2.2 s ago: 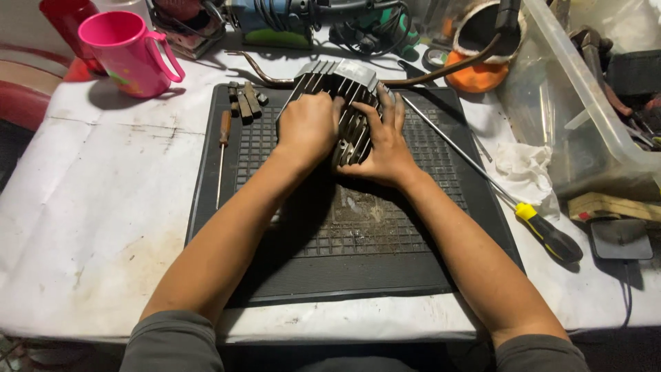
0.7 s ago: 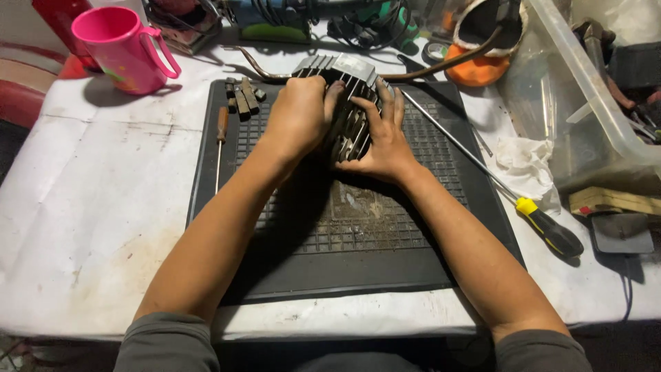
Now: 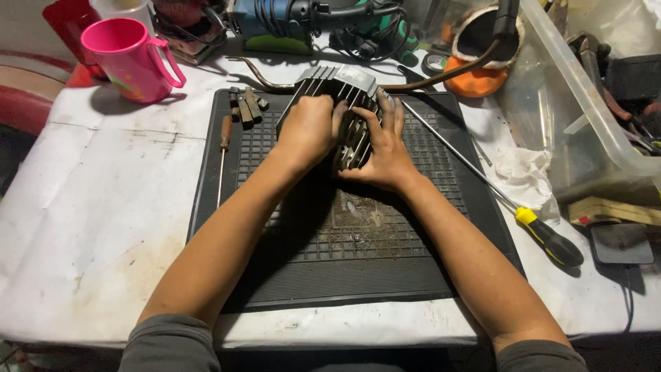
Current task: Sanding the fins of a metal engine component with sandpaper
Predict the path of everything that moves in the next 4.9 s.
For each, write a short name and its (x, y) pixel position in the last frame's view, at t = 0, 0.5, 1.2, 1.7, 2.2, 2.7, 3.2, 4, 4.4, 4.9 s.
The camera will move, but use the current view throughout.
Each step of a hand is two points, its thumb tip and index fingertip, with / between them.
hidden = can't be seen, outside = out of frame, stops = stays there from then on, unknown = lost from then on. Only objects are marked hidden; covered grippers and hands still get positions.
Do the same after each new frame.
left hand: (345, 105)/(328, 119) (337, 102)/(322, 113) (346, 107)/(332, 121) (346, 103)/(330, 118) (342, 99)/(328, 116) (342, 97)/(328, 112) (343, 100)/(327, 114) (343, 100)/(327, 117) (335, 91)/(321, 109) (340, 87)/(325, 106)

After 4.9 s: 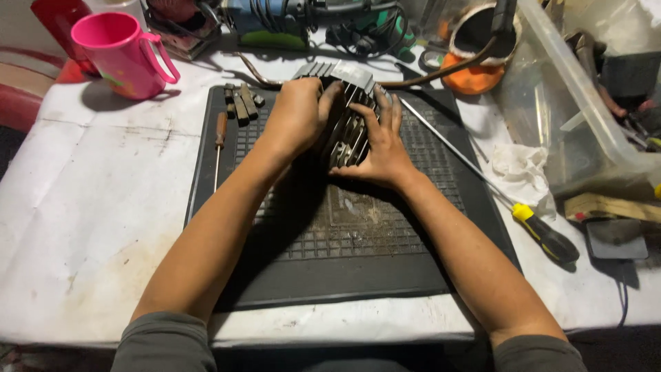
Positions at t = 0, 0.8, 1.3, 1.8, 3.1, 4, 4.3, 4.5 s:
reddish-brown sandpaper: (327, 122) (330, 106) (328, 122) (334, 133) (292, 66) (340, 147) (342, 161) (343, 169)
left hand: (337, 85)/(321, 104) (331, 66)/(321, 89) (336, 91)/(321, 103) (345, 103)/(327, 116) (286, 18)/(265, 55) (333, 111)/(340, 130) (335, 134)/(333, 138) (333, 165)/(331, 160)
right hand: (330, 176)/(349, 103) (337, 174)/(352, 108) (330, 177)/(350, 105) (336, 176)/(352, 107) (380, 163)/(373, 104) (377, 159)/(371, 111) (368, 168)/(373, 114) (357, 172)/(375, 125)

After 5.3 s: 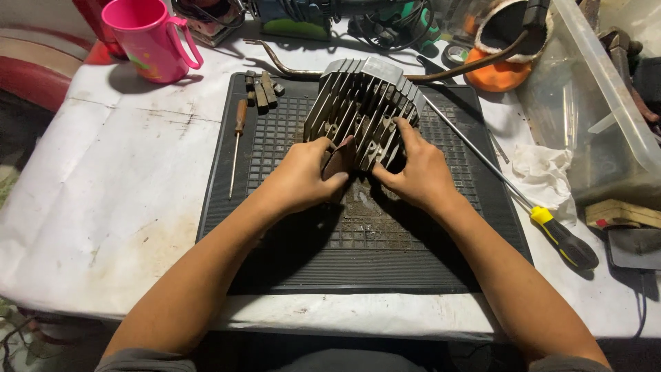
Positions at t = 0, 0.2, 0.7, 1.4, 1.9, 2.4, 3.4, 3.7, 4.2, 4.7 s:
reddish-brown sandpaper: (339, 162) (338, 162) (370, 147) (332, 163) (346, 152) (351, 151) (352, 157) (355, 148) (356, 157) (362, 151)
flat metal plate: hidden hidden (346, 138) (320, 140) (344, 137) (351, 141) (355, 148) (359, 138) (359, 148) (365, 140)
left hand: (339, 176)/(333, 160) (328, 172)/(337, 153) (352, 187)/(332, 103) (335, 153)/(334, 137) (354, 154)/(347, 155) (353, 152)/(351, 155) (350, 167)/(352, 159) (356, 159)/(358, 151) (355, 168)/(357, 158) (363, 156)/(360, 153)
right hand: (375, 169)/(396, 120) (372, 170)/(396, 112) (381, 166)/(379, 147) (396, 137)/(405, 119) (398, 126)/(417, 102) stops

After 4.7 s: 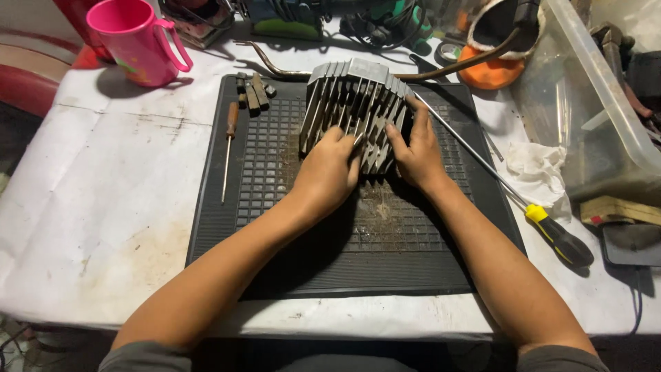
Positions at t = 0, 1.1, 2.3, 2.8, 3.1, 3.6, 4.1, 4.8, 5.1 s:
reddish-brown sandpaper: (355, 152) (357, 155) (360, 151) (374, 119) (362, 165) (337, 186) (321, 160) (343, 130) (365, 118)
flat metal plate: (358, 141) (357, 144) (360, 141) (363, 149) (364, 154) (333, 159) (298, 137) (324, 93) hidden
left hand: (357, 157)/(354, 154) (361, 158)/(353, 160) (361, 156)/(356, 153) (368, 121)/(363, 121) (361, 174)/(359, 170) (338, 169)/(341, 165) (313, 137)/(305, 150) (338, 95)/(323, 106) (349, 80)/(346, 88)
right hand: (387, 127)/(408, 98) (388, 128)/(407, 98) (389, 129)/(407, 98) (388, 129)/(406, 97) (391, 130)/(405, 97) (391, 125)/(399, 93) (391, 119)/(395, 87) stops

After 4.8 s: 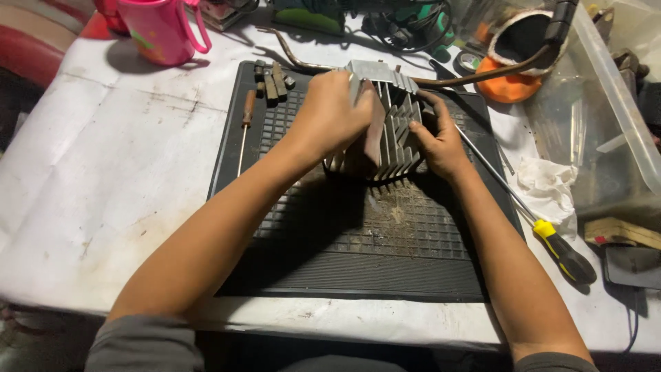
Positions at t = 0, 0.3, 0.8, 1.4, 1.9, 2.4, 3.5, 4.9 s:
reddish-brown sandpaper: (370, 129) (388, 120) (391, 111) (398, 111) hidden hidden hidden hidden
left hand: (370, 93)/(352, 103) (376, 79)/(372, 87) (382, 69)/(379, 83) (397, 71)/(389, 69) (393, 66)/(401, 69) (394, 99)/(393, 89) (393, 92)/(396, 85) (391, 88)/(392, 85)

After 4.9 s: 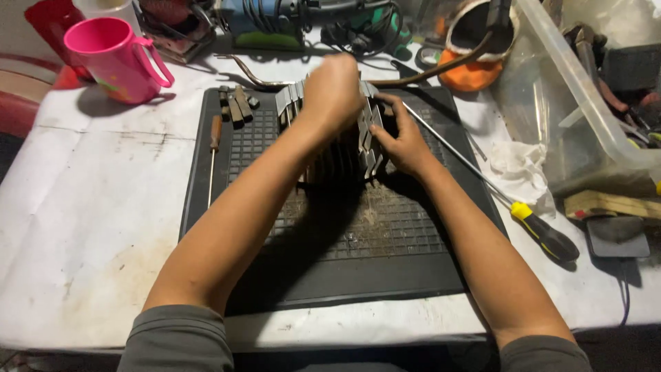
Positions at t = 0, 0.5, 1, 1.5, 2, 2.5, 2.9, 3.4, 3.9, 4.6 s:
finned metal cylinder head: (330, 128) (331, 126) (332, 129) (332, 132) (333, 132) (319, 141) stops
reddish-brown sandpaper: hidden hidden hidden (358, 82) (311, 102) (377, 111) (389, 128) (374, 112) (372, 107) (371, 113)
flat metal plate: hidden hidden hidden hidden (293, 54) (388, 86) (392, 110) (405, 84) (413, 97) (408, 93)
left hand: (346, 94)/(346, 91) (354, 103)/(350, 89) (353, 104)/(351, 92) (356, 17)/(351, 38) (304, 52)/(293, 66) (362, 117)/(367, 100) (371, 125)/(376, 110) (368, 114)/(369, 102) (372, 96)/(377, 67) (371, 88)/(387, 73)
right hand: (373, 127)/(375, 97) (373, 128)/(376, 97) (374, 128)/(377, 98) (373, 128)/(376, 98) (372, 128)/(375, 98) (361, 137)/(366, 65) (375, 141)/(384, 111) (388, 111)/(388, 84) (415, 99)/(417, 95) (408, 91)/(409, 91)

